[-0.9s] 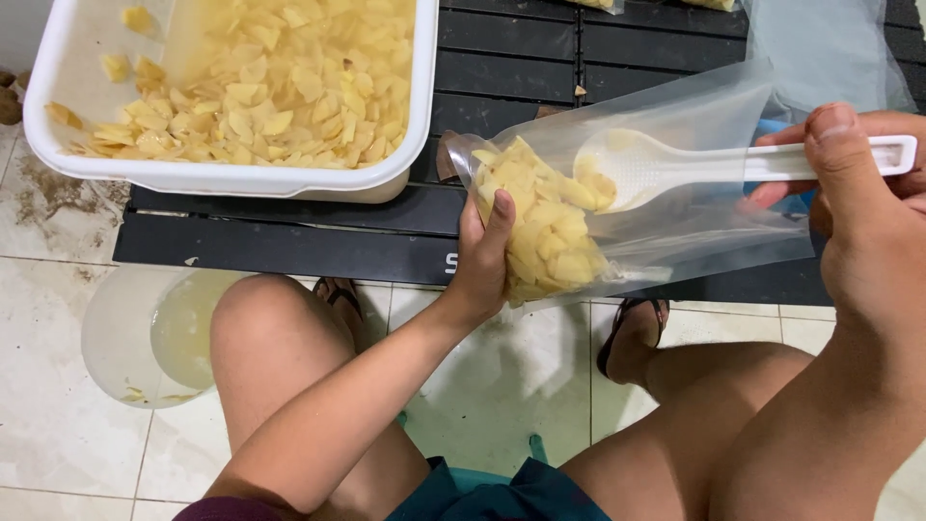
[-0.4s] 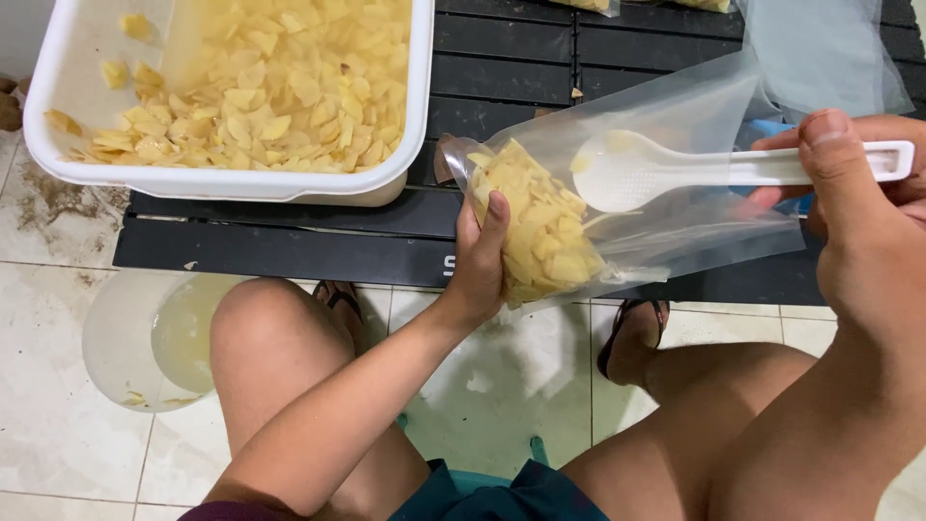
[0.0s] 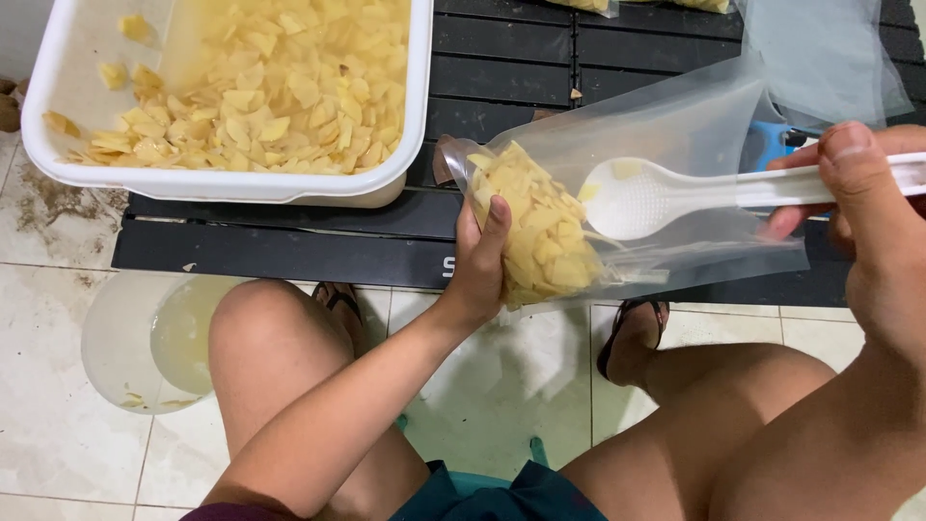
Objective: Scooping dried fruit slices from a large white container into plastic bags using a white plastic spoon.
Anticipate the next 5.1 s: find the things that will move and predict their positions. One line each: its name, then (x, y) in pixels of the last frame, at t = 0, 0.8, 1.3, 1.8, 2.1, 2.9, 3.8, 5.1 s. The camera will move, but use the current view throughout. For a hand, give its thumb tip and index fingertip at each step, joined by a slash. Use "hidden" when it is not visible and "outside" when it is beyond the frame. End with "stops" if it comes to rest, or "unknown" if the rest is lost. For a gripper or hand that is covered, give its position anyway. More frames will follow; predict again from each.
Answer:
white plastic spoon: (731, 190) (742, 199) (740, 191) (748, 197) (731, 214) (729, 227) (733, 182) (716, 194)
clear plastic bag partly filled with yellow slices: (622, 198) (626, 202) (624, 197) (625, 201) (626, 204) (629, 207) (631, 202) (639, 211)
left hand: (500, 200)/(513, 166) (505, 202)/(514, 163) (502, 200)/(515, 165) (503, 204)/(513, 166) (506, 205)/(515, 165) (493, 197)/(527, 168) (513, 205)/(536, 178) (483, 173)/(534, 160)
right hand: (845, 124)/(809, 169) (877, 119)/(804, 172) (876, 108)/(801, 166) (870, 128)/(800, 186) (815, 139)/(774, 198) (903, 324)/(827, 198) (882, 129)/(807, 165) (751, 220)/(749, 187)

